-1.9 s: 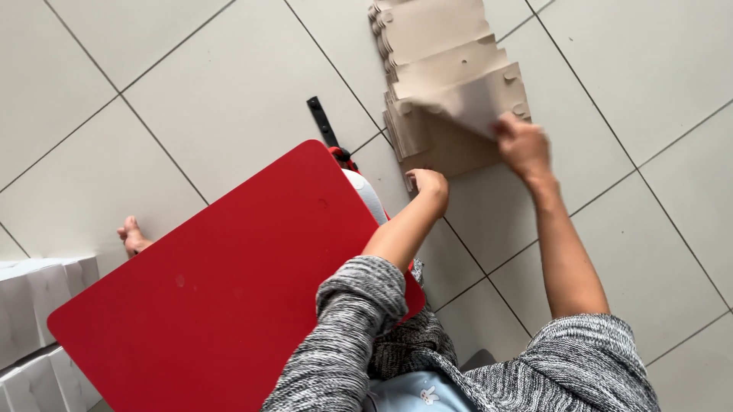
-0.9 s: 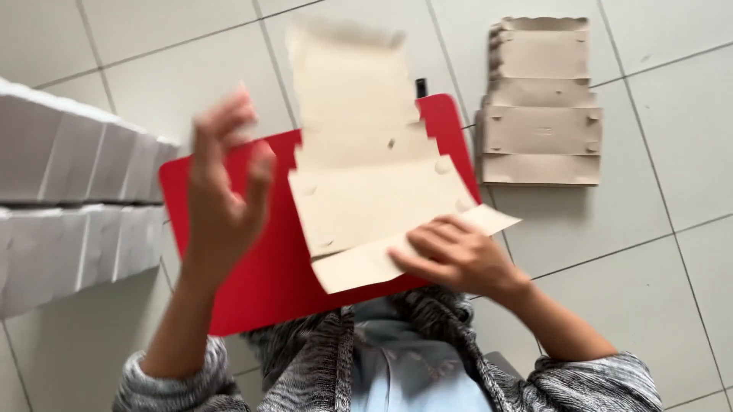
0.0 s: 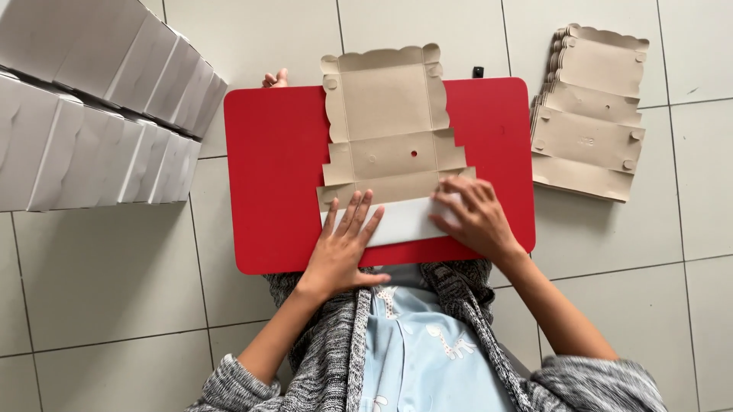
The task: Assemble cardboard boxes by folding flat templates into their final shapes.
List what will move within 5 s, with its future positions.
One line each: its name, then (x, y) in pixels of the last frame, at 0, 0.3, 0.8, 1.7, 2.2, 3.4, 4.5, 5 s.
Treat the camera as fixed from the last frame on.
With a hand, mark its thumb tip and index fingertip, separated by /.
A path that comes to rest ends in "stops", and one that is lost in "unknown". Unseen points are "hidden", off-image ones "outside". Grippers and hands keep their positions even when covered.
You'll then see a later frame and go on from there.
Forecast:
white and brown cardboard box template: (389, 154) (391, 180) (387, 178) (388, 181) (389, 181) (373, 172) (385, 163) (375, 168)
left hand: (391, 282)/(383, 208) (359, 275)/(377, 242) (359, 197)/(335, 159) (356, 169)/(352, 132) (365, 166)/(339, 130) (444, 202)/(431, 185) (433, 196)/(429, 200) (434, 208)/(441, 202)
right hand: (433, 214)/(434, 194) (447, 264)/(432, 242) (445, 187)/(452, 145) (370, 153)/(382, 132) (412, 161)/(422, 125) (454, 203)/(458, 207) (452, 206)/(458, 209) (451, 201)/(458, 216)

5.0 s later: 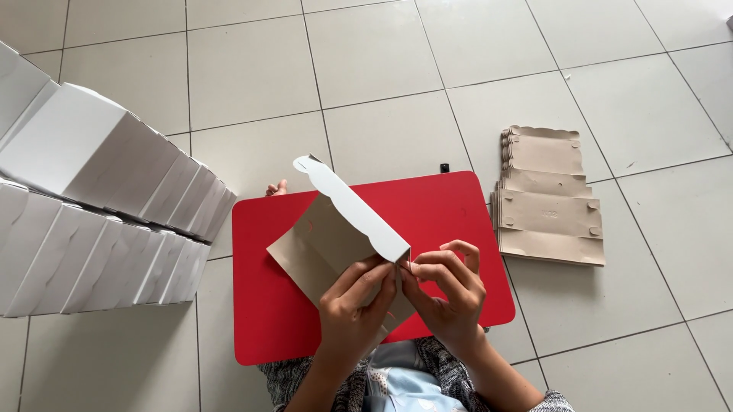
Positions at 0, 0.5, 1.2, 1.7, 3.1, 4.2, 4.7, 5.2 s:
white and brown cardboard box template: (344, 246) (342, 247) (344, 266) (379, 280) (368, 271) (339, 260) (312, 257) (316, 251)
left hand: (392, 273)/(396, 267) (384, 274)/(392, 259) (370, 292)/(369, 296) (332, 329)/(344, 253) (386, 313)/(377, 251) (377, 318)/(376, 271) (352, 268)/(351, 247) (367, 282)/(368, 256)
right hand: (405, 267)/(412, 278) (398, 275)/(405, 270) (419, 234)/(422, 208) (434, 235)/(426, 232) (389, 280)/(394, 278) (387, 289)/(381, 291) (341, 355)/(332, 350) (399, 226)/(414, 193)

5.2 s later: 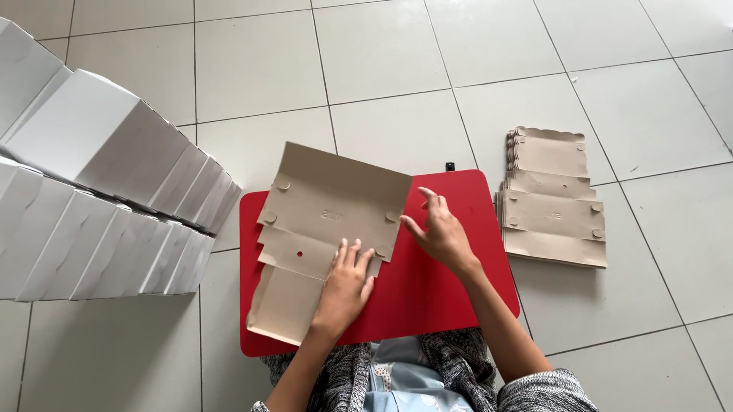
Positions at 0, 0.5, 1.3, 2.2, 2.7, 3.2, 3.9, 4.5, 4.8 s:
white and brown cardboard box template: (321, 246) (322, 242) (314, 260) (326, 250) (341, 225) (345, 231) stops
left hand: (371, 278)/(372, 252) (345, 287)/(360, 245) (371, 313)/(372, 277) (370, 269)/(362, 253) (378, 241)/(380, 256) (383, 253)/(389, 261) (386, 259)/(390, 261) (382, 259)/(380, 255) (389, 261)/(383, 261)
right hand: (405, 223)/(421, 191) (408, 196)/(421, 212) (373, 288)/(382, 291) (408, 250)/(408, 248) (400, 261)/(399, 257) (401, 256)/(403, 260) (400, 259)/(398, 263) (397, 256)/(404, 263) (401, 260)/(407, 265)

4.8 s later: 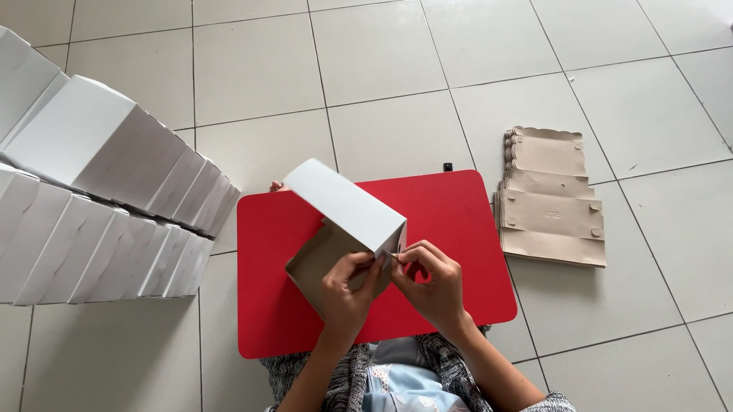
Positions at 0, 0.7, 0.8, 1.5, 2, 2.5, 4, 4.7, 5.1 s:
white and brown cardboard box template: (341, 235) (337, 235) (339, 235) (340, 230) (322, 230) (312, 245) (325, 239) (351, 251) (354, 255)
left hand: (383, 262)/(377, 262) (372, 262)/(373, 254) (378, 265)/(381, 257) (377, 282)/(370, 262) (363, 268)/(368, 261) (365, 271)/(368, 261) (368, 276)/(369, 258) (382, 295)/(392, 274) (415, 308)/(415, 271)
right hand: (394, 261)/(400, 266) (381, 269)/(385, 264) (383, 262)/(393, 266) (389, 258)/(398, 261) (382, 270)/(381, 268) (380, 267)/(381, 266) (370, 282)/(382, 271) (429, 288)/(408, 224) (402, 282)/(410, 227)

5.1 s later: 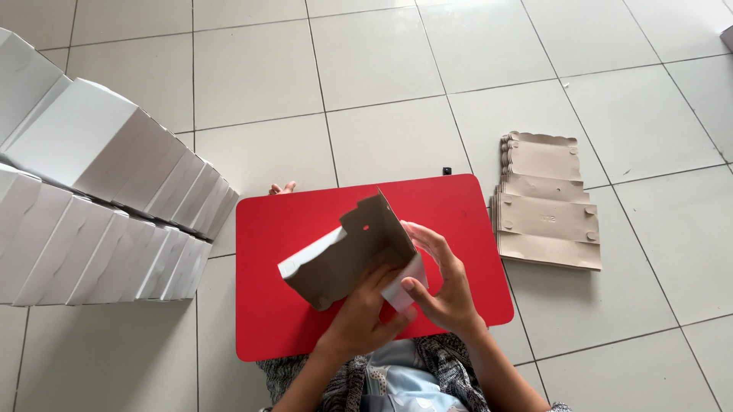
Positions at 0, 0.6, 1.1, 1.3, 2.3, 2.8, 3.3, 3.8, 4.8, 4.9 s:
white and brown cardboard box template: (355, 254) (363, 264) (367, 262) (367, 262) (375, 255) (363, 263) (358, 265) (352, 266) (346, 262) (346, 265)
left hand: (415, 306)/(415, 270) (416, 301)/(431, 287) (396, 276)/(413, 278) (367, 250)/(398, 244) (364, 247)/(374, 259) (365, 258)/(371, 253) (361, 260)/(365, 252) (369, 260)/(364, 250) (366, 281)/(370, 270) (377, 281)/(367, 260)
right hand: (403, 280)/(410, 226) (425, 261)/(411, 237) (411, 263)/(412, 226) (411, 262)/(407, 229) (424, 232)/(412, 255) (375, 320)/(384, 241) (359, 277)/(381, 247) (378, 267)/(386, 256) (381, 254)/(388, 253) (382, 254)/(387, 255)

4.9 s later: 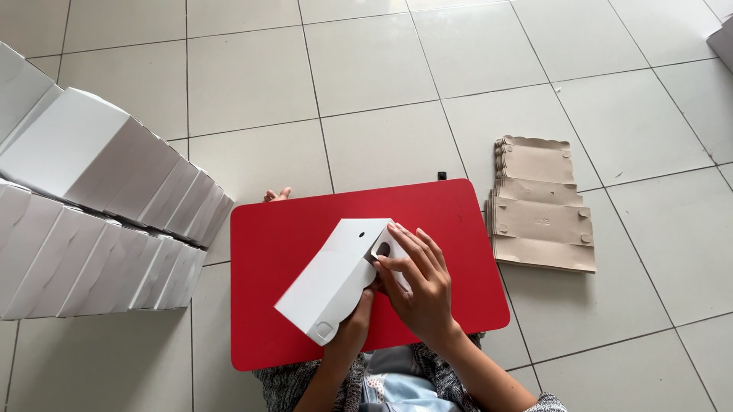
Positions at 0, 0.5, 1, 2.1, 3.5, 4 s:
white and brown cardboard box template: (341, 275) (349, 272) (329, 273) (348, 291) (331, 277) (329, 271)
left hand: (373, 290)/(363, 268) (387, 306)/(382, 271) (381, 316)/(358, 271) (404, 311)/(400, 286) (362, 280)/(368, 267) (374, 289)/(376, 268)
right hand: (378, 264)/(382, 265) (378, 260)/(385, 267) (375, 274)/(379, 242) (377, 282)/(374, 250) (365, 284)/(372, 284) (364, 279)/(371, 280)

